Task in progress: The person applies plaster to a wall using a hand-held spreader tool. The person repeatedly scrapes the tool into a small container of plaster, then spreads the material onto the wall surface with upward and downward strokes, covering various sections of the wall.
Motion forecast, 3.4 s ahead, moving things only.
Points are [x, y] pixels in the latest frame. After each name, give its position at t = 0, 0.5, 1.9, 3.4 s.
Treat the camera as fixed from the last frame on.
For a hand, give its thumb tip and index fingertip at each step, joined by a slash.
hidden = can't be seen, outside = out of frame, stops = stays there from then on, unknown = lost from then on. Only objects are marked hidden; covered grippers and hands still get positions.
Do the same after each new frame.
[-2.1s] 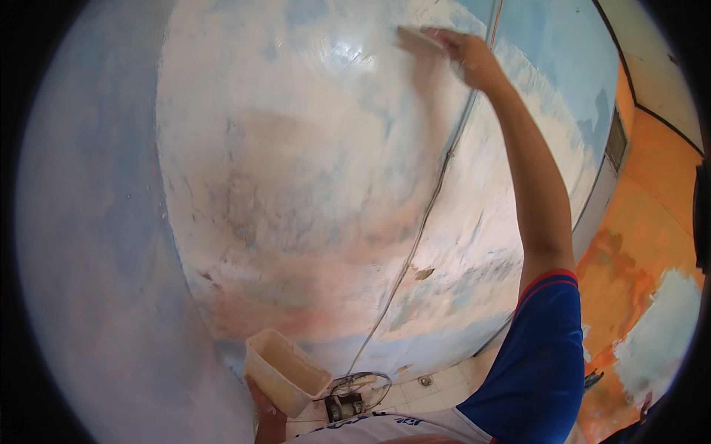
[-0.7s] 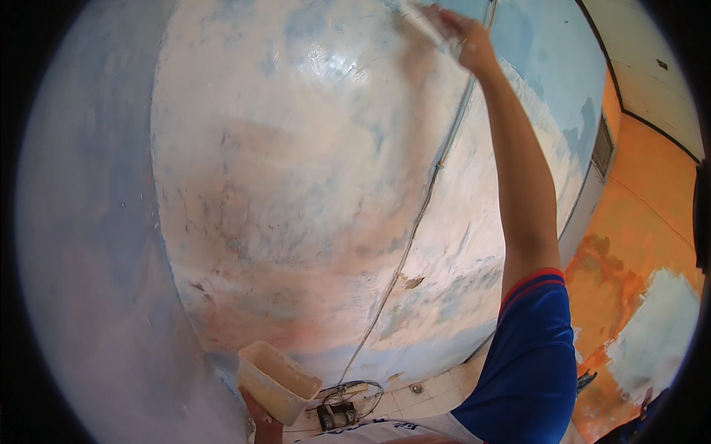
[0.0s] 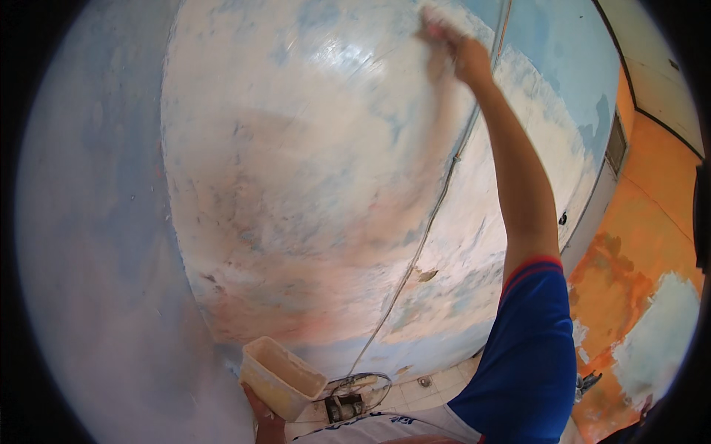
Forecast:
red plastic plaster spreader: [437, 27] [445, 31] [473, 30] [406, 38]
cream rectangular plaster container: [281, 377] [282, 372] [299, 374] [267, 372]
left hand: [242, 384]/[260, 366] [245, 380]/[262, 362] [261, 383]/[278, 364] [233, 382]/[248, 362]
right hand: [451, 46]/[440, 30] [462, 54]/[449, 43] [482, 47]/[470, 27] [424, 50]/[412, 34]

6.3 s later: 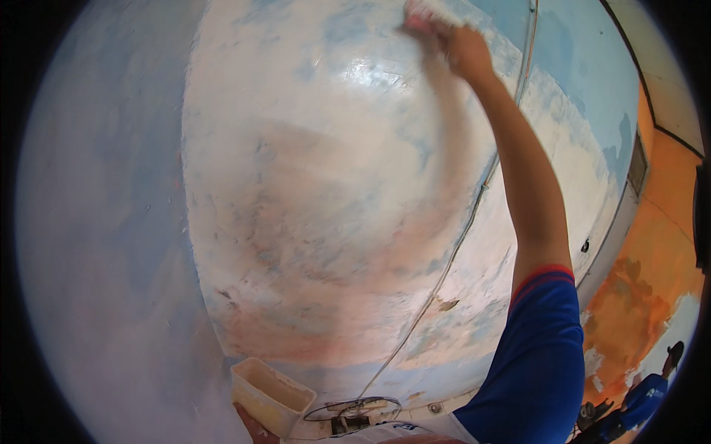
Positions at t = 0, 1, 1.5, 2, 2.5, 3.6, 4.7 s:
red plastic plaster spreader: [427, 20] [381, 90] [352, 92] [375, 68] [407, 80] [375, 157] [384, 99]
cream rectangular plaster container: hidden hidden [263, 401] [257, 405] [260, 404] [255, 417] [279, 400]
right hand: [443, 37]/[432, 20] [406, 108]/[378, 87] [374, 124]/[362, 101] [390, 109]/[375, 80] [407, 116]/[403, 87] [409, 185]/[403, 162] [386, 124]/[382, 95]

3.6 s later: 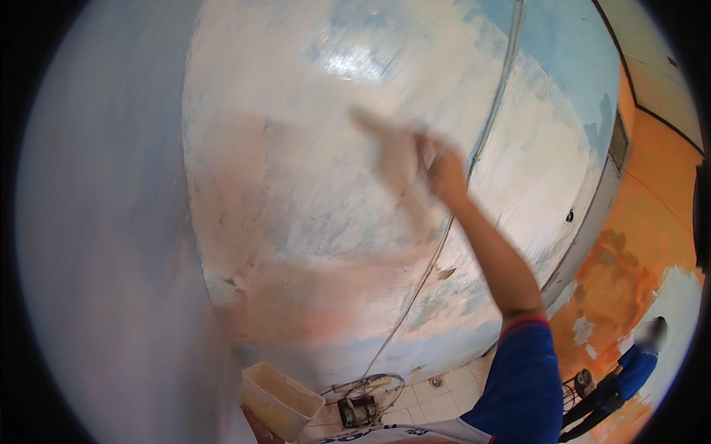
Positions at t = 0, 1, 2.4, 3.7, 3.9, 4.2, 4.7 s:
red plastic plaster spreader: [389, 135] [395, 82] [328, 273] [463, 395] [461, 421] outside outside
cream rectangular plaster container: [280, 401] [301, 381] [279, 388] [386, 425] [396, 440] outside outside
left hand: [254, 402]/[259, 384] [269, 393]/[279, 375] [246, 399]/[261, 381] [352, 402]/[370, 403] [367, 421]/[385, 422] [361, 432]/[378, 431] [374, 439]/[391, 435]
right hand: [420, 160]/[415, 139] [396, 105]/[393, 79] [346, 276]/[337, 259] [485, 386]/[475, 382] [475, 414]/[464, 415] [456, 441]/outside outside

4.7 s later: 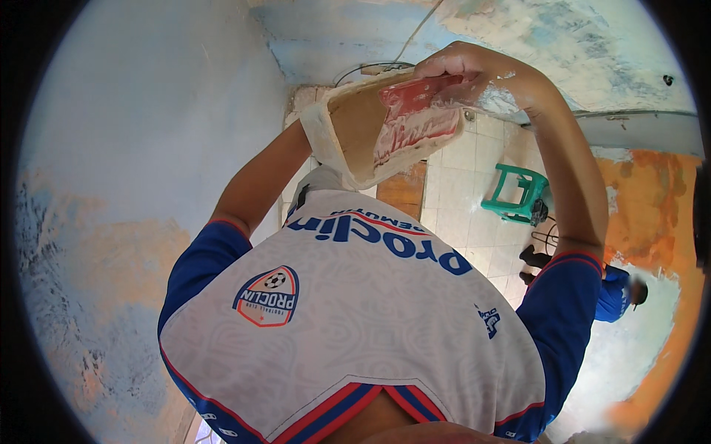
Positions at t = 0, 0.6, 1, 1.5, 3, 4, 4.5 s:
red plastic plaster spreader: [416, 115] [422, 125] [421, 111] [449, 81] [473, 52] [433, 67] [335, 48]
cream rectangular plaster container: [372, 128] [391, 141] [399, 127] [386, 113] [356, 41] [277, 115] [234, 133]
left hand: [359, 81]/[384, 88] [381, 95]/[407, 97] [391, 89]/[417, 91] [387, 90]/[412, 88] [324, 30]/[350, 23] [256, 133]/[265, 108] [215, 155]/[223, 133]
right hand: [442, 101]/[408, 95] [437, 111]/[406, 92] [437, 95]/[409, 75] [475, 80]/[460, 57] [479, 59]/[481, 52] [446, 69]/[441, 61] [343, 50]/[342, 43]

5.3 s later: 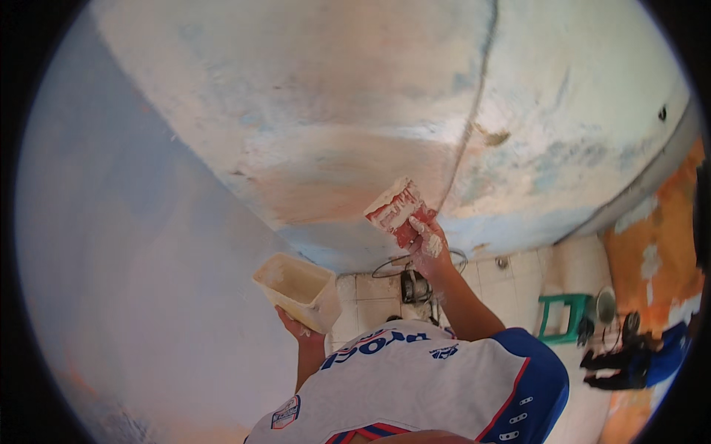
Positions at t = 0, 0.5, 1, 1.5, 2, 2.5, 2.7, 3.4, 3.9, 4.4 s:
red plastic plaster spreader: [400, 211] [440, 209] [477, 196] [533, 176] [547, 215] [551, 245] [557, 247] [629, 140] hidden hidden
cream rectangular plaster container: [297, 291] [292, 284] [297, 270] [349, 254] [411, 278] [412, 338] [429, 349] [474, 327] [387, 306] [395, 311]
left hand: [278, 305]/[291, 282] [270, 291]/[288, 274] [275, 276]/[294, 258] [323, 264]/[343, 243] [382, 293]/[399, 265] [385, 356]/[404, 323] [401, 376]/[411, 337] [449, 354]/[458, 316] [356, 333]/[368, 297] [373, 345]/[374, 306]
right hand: [413, 220]/[413, 209] [440, 222]/[448, 210] [479, 212]/[484, 201] [535, 187]/[538, 179] [549, 226]/[551, 217] [558, 255]/[557, 250] [565, 255]/[565, 248] [637, 148]/[636, 129] unknown

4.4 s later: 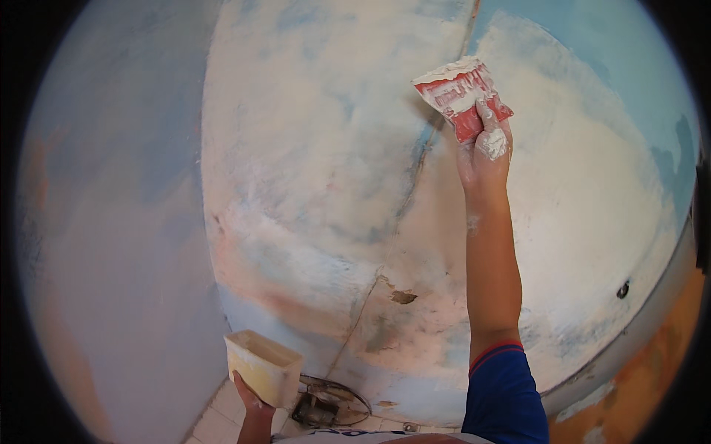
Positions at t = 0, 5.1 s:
right hand: [485, 101]/[479, 83] [561, 38]/[554, 22]

